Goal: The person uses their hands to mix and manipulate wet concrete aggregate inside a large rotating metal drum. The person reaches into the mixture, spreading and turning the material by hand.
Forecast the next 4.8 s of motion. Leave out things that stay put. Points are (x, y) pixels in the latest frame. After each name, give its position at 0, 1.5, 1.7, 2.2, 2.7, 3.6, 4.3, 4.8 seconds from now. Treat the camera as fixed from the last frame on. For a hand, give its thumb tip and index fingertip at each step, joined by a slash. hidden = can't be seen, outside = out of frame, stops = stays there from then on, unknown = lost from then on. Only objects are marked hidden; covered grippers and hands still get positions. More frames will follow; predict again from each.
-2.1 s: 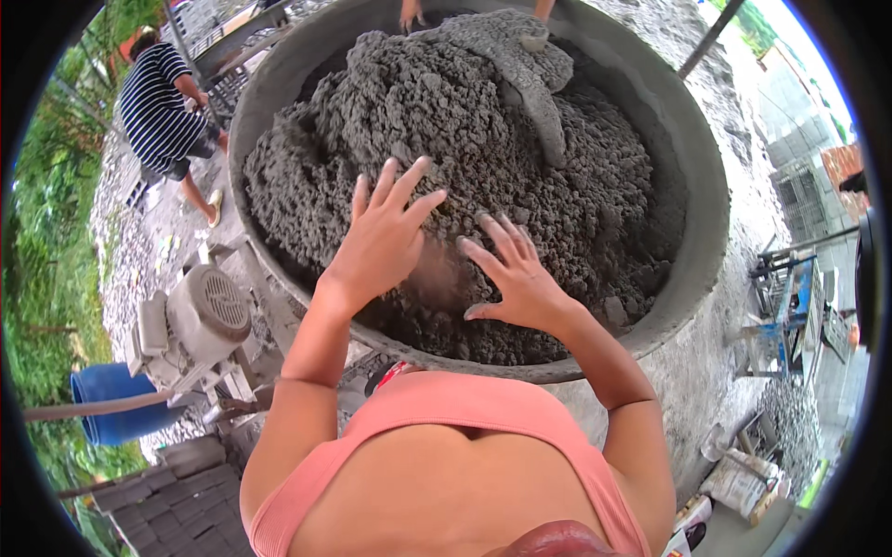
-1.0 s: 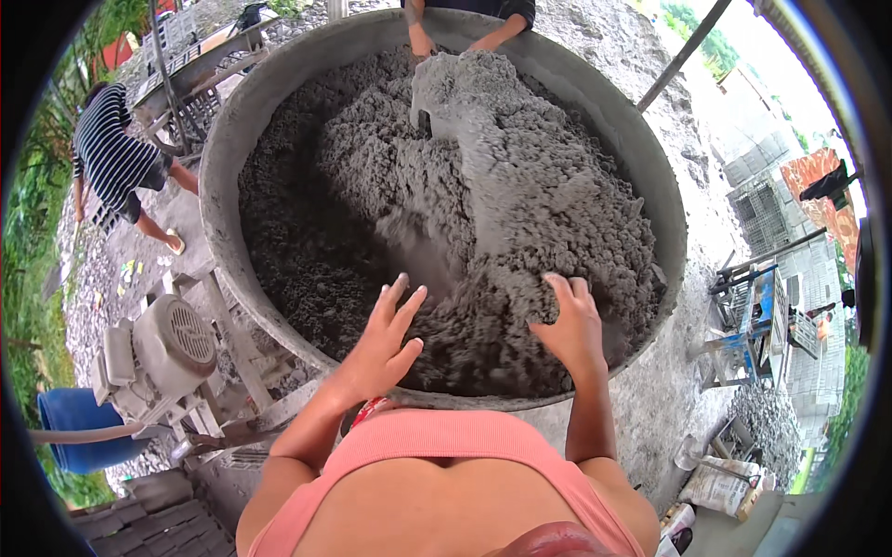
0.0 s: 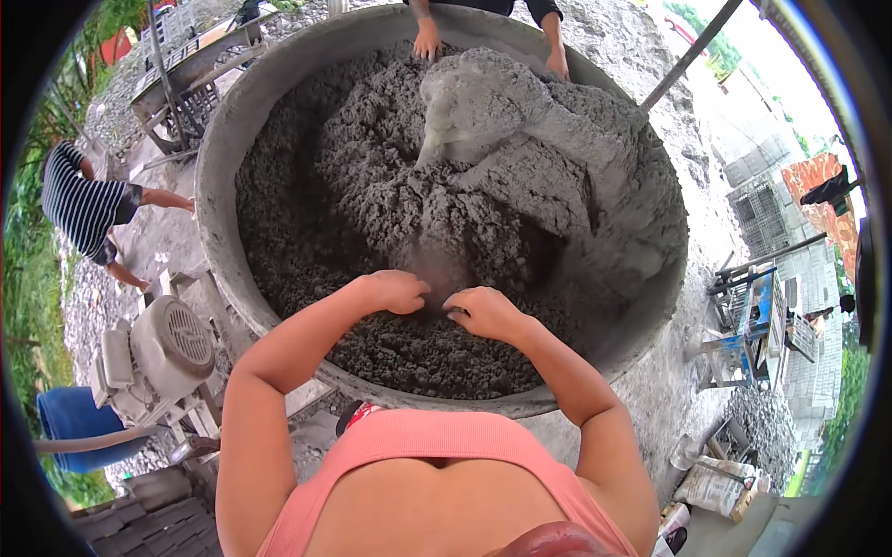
wet gray concrete mix: (453, 223) (435, 250) (436, 256) (446, 249) (441, 249) (424, 261) (430, 294) (462, 312)
left hand: (418, 299)/(426, 285) (413, 280)/(412, 272) (411, 281)/(411, 273) (403, 272)/(406, 265) (393, 218)/(400, 192) (345, 191)/(351, 155) (367, 308)/(354, 262) (414, 332)/(427, 327)
right hand: (456, 313)/(450, 304) (474, 295)/(470, 284) (475, 297)/(473, 288) (467, 305)/(467, 296) (475, 298)/(474, 295) (458, 308)/(458, 288) (484, 316)/(509, 246) (525, 325)/(536, 292)

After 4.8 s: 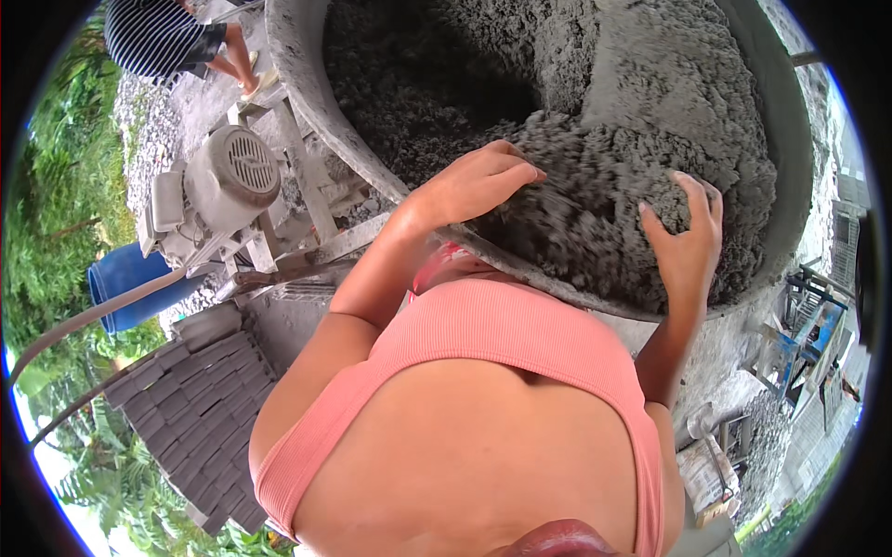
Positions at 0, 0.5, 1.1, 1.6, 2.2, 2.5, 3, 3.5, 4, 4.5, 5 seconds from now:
wet gray concrete mix: (585, 160) (570, 151) (568, 130) (553, 137) (562, 124) (576, 120) (572, 115) (568, 106) (545, 98) (521, 78) (490, 85)
left hand: (523, 167)/(537, 167) (441, 82)/(479, 67) (469, 2)/(485, 0) (490, 84)/(498, 79) (439, 69)/(442, 64) (409, 64)/(410, 64) (418, 52)/(421, 55) (456, 24)/(459, 19) outside outside (404, 25)/outside
right hand: (652, 204)/(676, 171) (669, 186)/(689, 155) (684, 131)/(683, 116) (608, 176)/(611, 148) (578, 190)/(583, 172) (560, 179)/(570, 174) (562, 180)/(572, 176) (586, 175)/(590, 157) (583, 180)/(585, 154) (547, 205)/(544, 171) (525, 178)/(539, 102)

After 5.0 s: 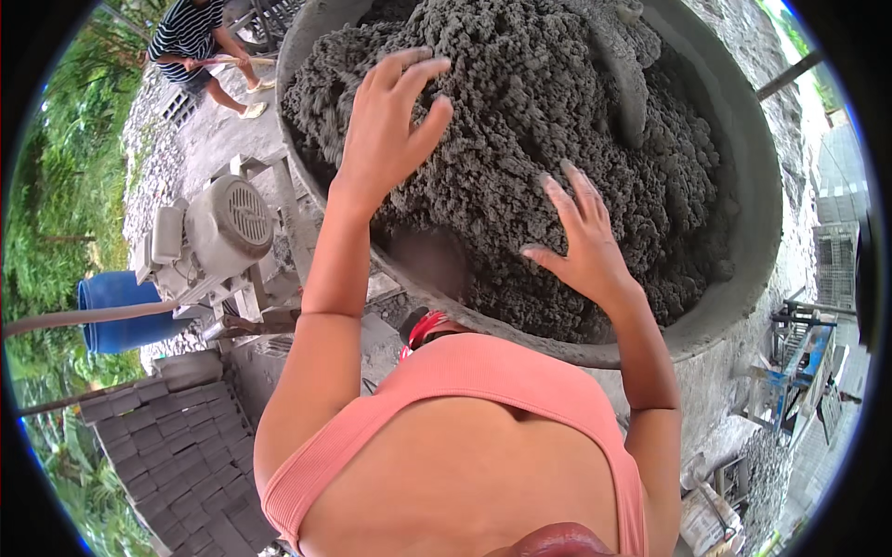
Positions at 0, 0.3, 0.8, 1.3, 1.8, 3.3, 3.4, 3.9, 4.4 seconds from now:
wet gray concrete mix: (509, 160) (534, 166) (583, 188) (594, 203) (559, 198) (552, 176) stops
left hand: (439, 97)/(444, 61) (487, 215)/(499, 151) (550, 263)/(548, 194) (501, 118)/(494, 74) (475, 163)/(479, 158) (472, 143)/(475, 140) (472, 141)/(475, 138) unknown
right hand: (532, 248)/(548, 177) (544, 253)/(567, 178) (587, 247)/(584, 192) (612, 220)/(601, 202) (603, 223)/(601, 200) (577, 275)/(580, 248) stops

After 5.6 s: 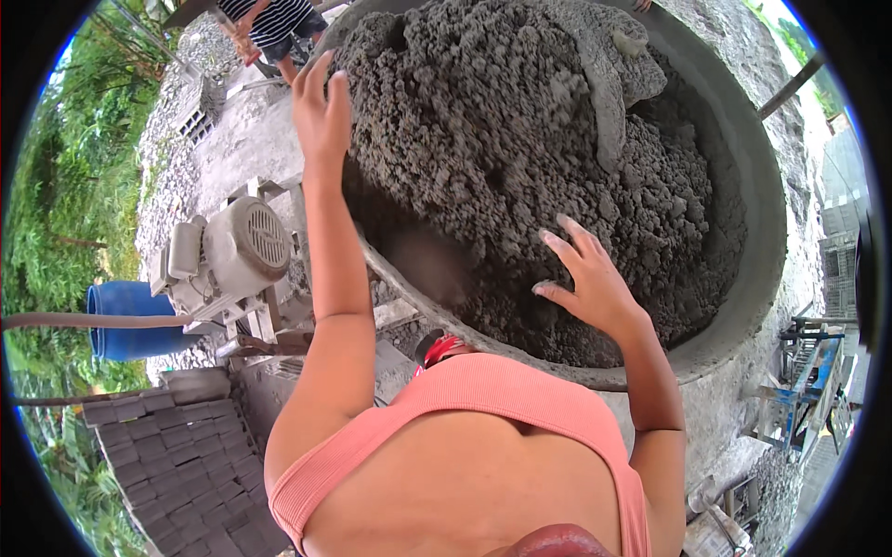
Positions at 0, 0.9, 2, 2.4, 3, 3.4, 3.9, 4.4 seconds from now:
wet gray concrete mix: (523, 167) (558, 201) (566, 233) (567, 228) (578, 221) (585, 216) (600, 206) (595, 198)
left hand: (346, 70)/(334, 51) (506, 229)/(488, 175) (440, 161)/(466, 144) (527, 113)/(541, 112) (494, 199)/(502, 191) (495, 199)/(504, 193) (493, 195)/(499, 191) (492, 192)/(497, 187)
right hand: (543, 287)/(549, 234) (603, 269)/(617, 199) (636, 238)/(643, 219) (641, 231)/(643, 211) (599, 265)/(590, 255) (592, 266)/(599, 260) (576, 262)/(583, 256) (578, 261)/(583, 235)

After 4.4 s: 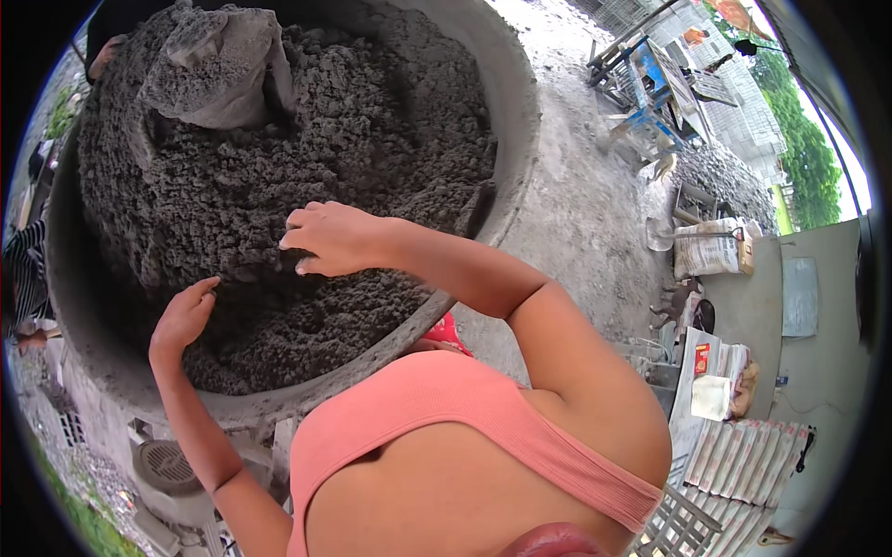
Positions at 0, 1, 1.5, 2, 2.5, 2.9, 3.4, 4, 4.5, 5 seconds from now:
wet gray concrete mix: (272, 202) (225, 215) (185, 272) (193, 271) (216, 257) (233, 235) (226, 242) (221, 263) (221, 268) (228, 272)
left hand: (208, 292)/(214, 278) (128, 267)/(124, 237) (105, 292)/(92, 270) (79, 336)/(66, 318) (102, 304)/(89, 282) (120, 293)/(105, 273) (176, 314)/(175, 294) (201, 318)/(205, 300) (208, 316)/(211, 299) (232, 322)/(235, 309)
right hand: (302, 268)/(288, 243) (293, 274)/(286, 253) (269, 280)/(247, 243) (269, 326)/(223, 264) (297, 261)/(247, 193) (345, 200)/(303, 148) (318, 252)/(299, 244) (305, 257)/(291, 240) (305, 249)/(300, 234) (298, 248)/(307, 229)

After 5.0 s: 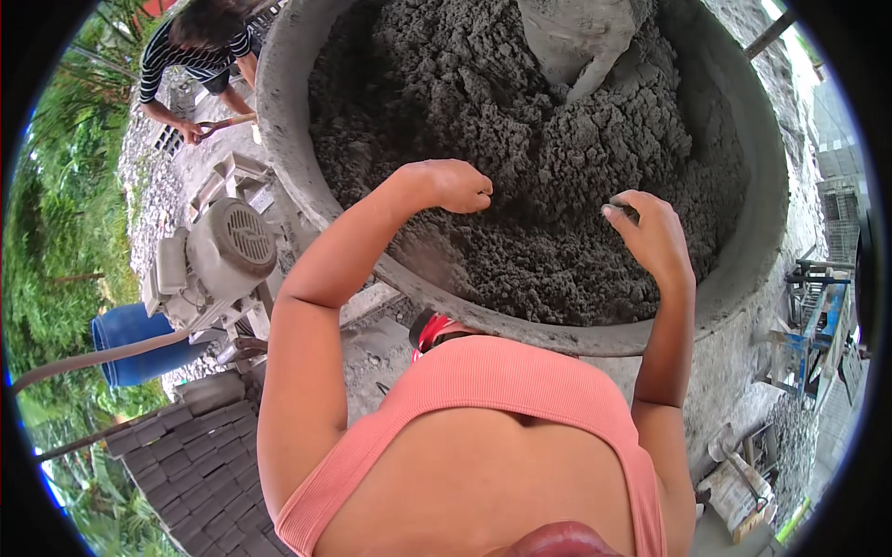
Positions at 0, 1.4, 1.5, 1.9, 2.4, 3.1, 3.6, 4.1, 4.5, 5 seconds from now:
wet gray concrete mix: (523, 160) (520, 147) (522, 140) (498, 134) (474, 134) (520, 174) (586, 197) (577, 155) (553, 152) (522, 179)
left hand: (480, 197)/(483, 189) (476, 187)/(477, 179) (475, 186)/(477, 179) (473, 159)/(477, 136) (466, 161)/(464, 128) (538, 270)/(550, 226) (553, 228)/(566, 193) (461, 107)/(481, 61) (458, 106)/(489, 67) (486, 102)/(509, 84)
right hand: (610, 209)/(620, 202) (606, 233)/(620, 236) (606, 234)/(617, 235) (572, 242)/(577, 219) (507, 264)/(502, 191) (599, 248)/(631, 184) (675, 261)/(694, 210) (668, 161)/(673, 126) (630, 117)/(631, 87) (615, 155)/(612, 137)

